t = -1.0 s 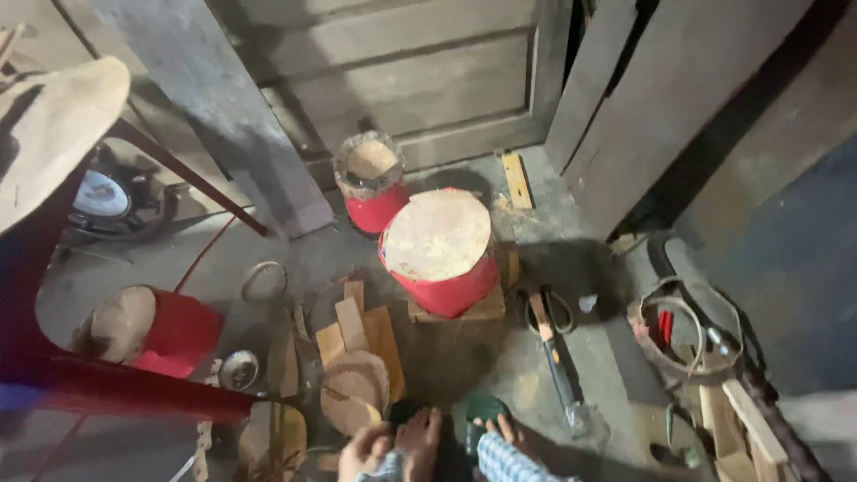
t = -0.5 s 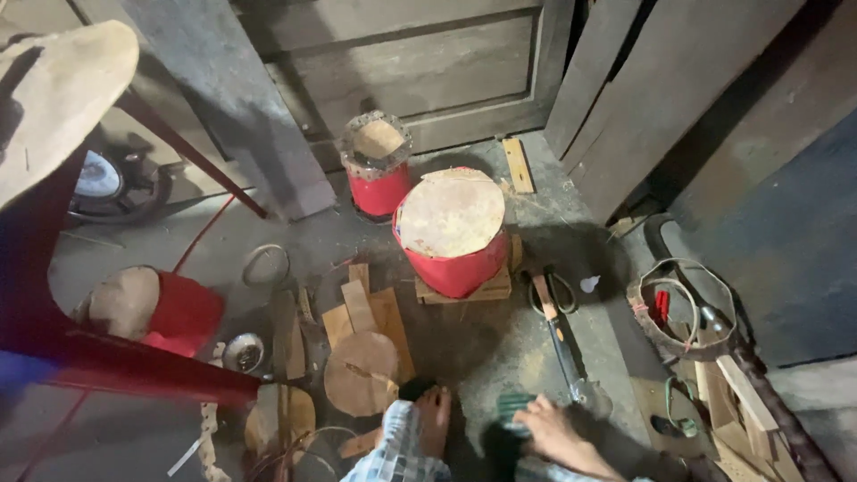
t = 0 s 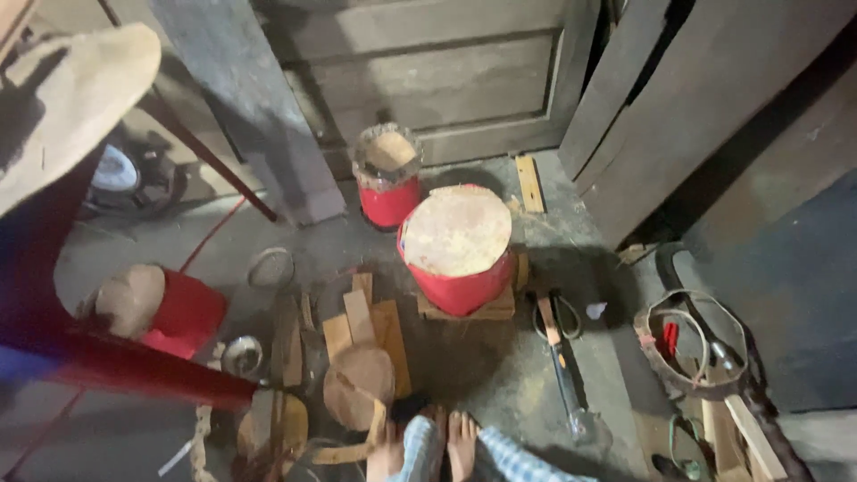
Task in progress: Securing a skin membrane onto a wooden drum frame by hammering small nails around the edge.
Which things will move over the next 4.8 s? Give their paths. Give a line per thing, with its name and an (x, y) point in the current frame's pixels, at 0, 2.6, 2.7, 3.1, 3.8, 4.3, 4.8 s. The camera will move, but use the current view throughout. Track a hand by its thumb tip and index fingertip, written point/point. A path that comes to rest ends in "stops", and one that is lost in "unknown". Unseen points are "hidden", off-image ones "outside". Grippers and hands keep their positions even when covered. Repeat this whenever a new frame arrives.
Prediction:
left hand: (452, 471)/(451, 453) (308, 288)/(327, 285) (375, 212)/(384, 209) (436, 177)/(438, 158) (450, 173)/(457, 161) stops

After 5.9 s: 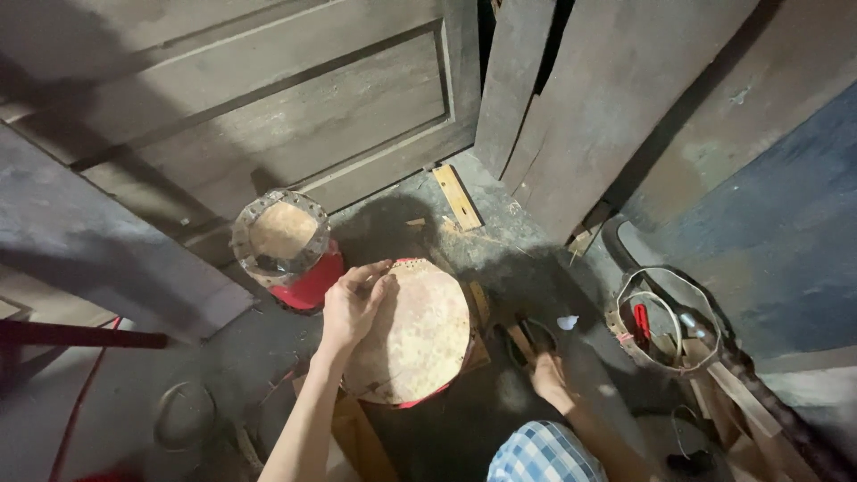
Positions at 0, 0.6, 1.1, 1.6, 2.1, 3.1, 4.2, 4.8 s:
claw hammer with wooden handle: (532, 355) (472, 234) (433, 268) (423, 264) (419, 267) (421, 265) (430, 280) (423, 266)
right hand: (540, 367)/(538, 358) (476, 282)/(480, 242) (431, 294)/(410, 267) (427, 288)/(406, 263) (424, 287)/(398, 265) (427, 294)/(401, 274) (433, 303)/(414, 281) (431, 293)/(404, 264)

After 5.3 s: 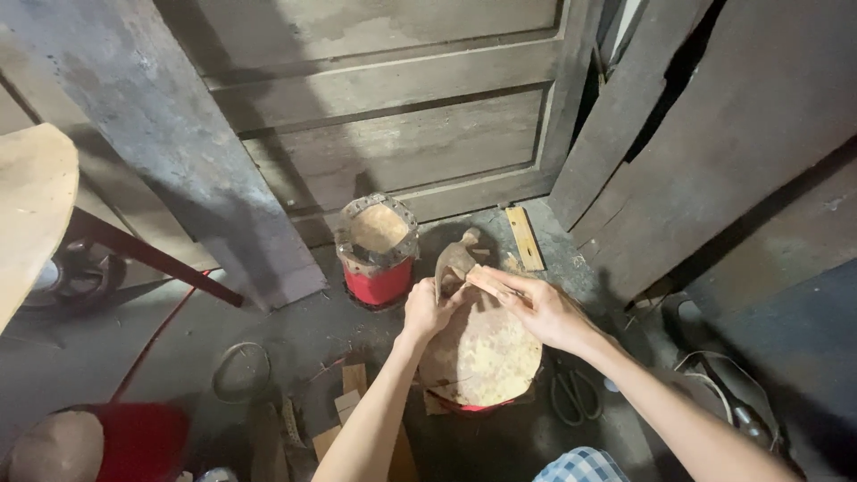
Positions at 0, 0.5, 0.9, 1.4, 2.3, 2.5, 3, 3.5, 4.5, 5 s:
claw hammer with wooden handle: (486, 280) (496, 287) (500, 285) (498, 281) (497, 285) (499, 286) (517, 302) (525, 313) (507, 309) (516, 302)
right hand: (492, 292)/(473, 269) (504, 304)/(483, 279) (517, 294)/(497, 271) (512, 297)/(491, 271) (515, 307)/(490, 280) (520, 306)/(497, 279) (543, 323)/(524, 299) (546, 336)/(526, 304) (531, 333)/(515, 299) (532, 330)/(517, 292)

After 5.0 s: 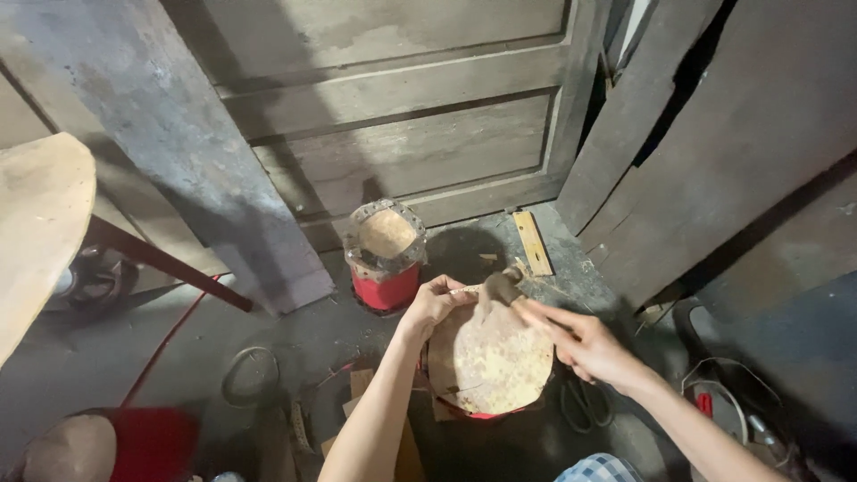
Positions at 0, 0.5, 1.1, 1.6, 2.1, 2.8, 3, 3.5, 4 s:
claw hammer with wooden handle: (528, 308) (512, 309) (510, 292) (507, 299) (509, 294) (512, 283) (515, 289) (512, 278) (514, 293)
left hand: (471, 295)/(461, 295) (475, 295)/(468, 290) (476, 296)/(469, 291) (472, 295)/(463, 294) (474, 298)/(467, 293) (471, 296)/(466, 292) (473, 296)/(468, 287) (477, 294)/(478, 285) (479, 288)/(480, 287)
right hand: (544, 337)/(528, 299) (533, 335)/(517, 307) (535, 323)/(515, 290) (530, 323)/(510, 293) (526, 323)/(505, 296) (529, 315)/(508, 286) (533, 312)/(514, 280) (521, 308)/(515, 265) (532, 324)/(516, 292)

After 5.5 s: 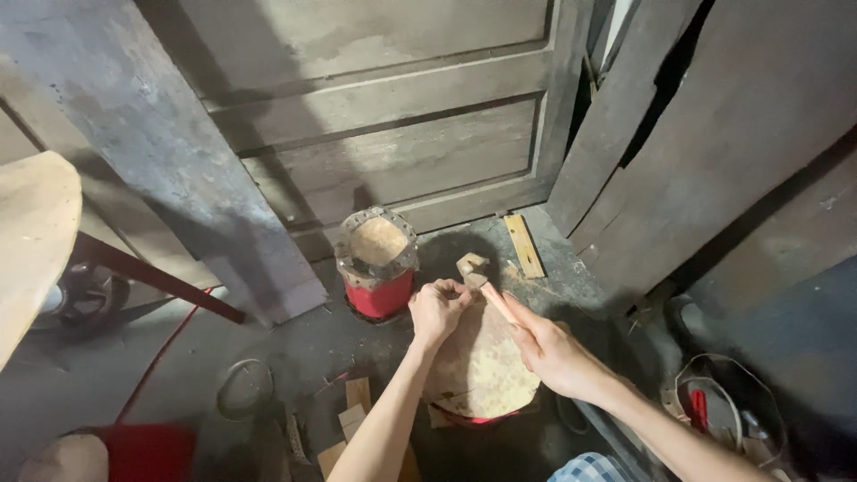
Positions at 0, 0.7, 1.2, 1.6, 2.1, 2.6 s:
claw hammer with wooden handle: (495, 299) (496, 302) (505, 297) (494, 297) (500, 293) (514, 302)
right hand: (518, 332)/(510, 291) (518, 335)/(510, 291) (525, 331)/(516, 291) (516, 334)/(507, 293) (520, 335)/(508, 286) (535, 338)/(520, 292)

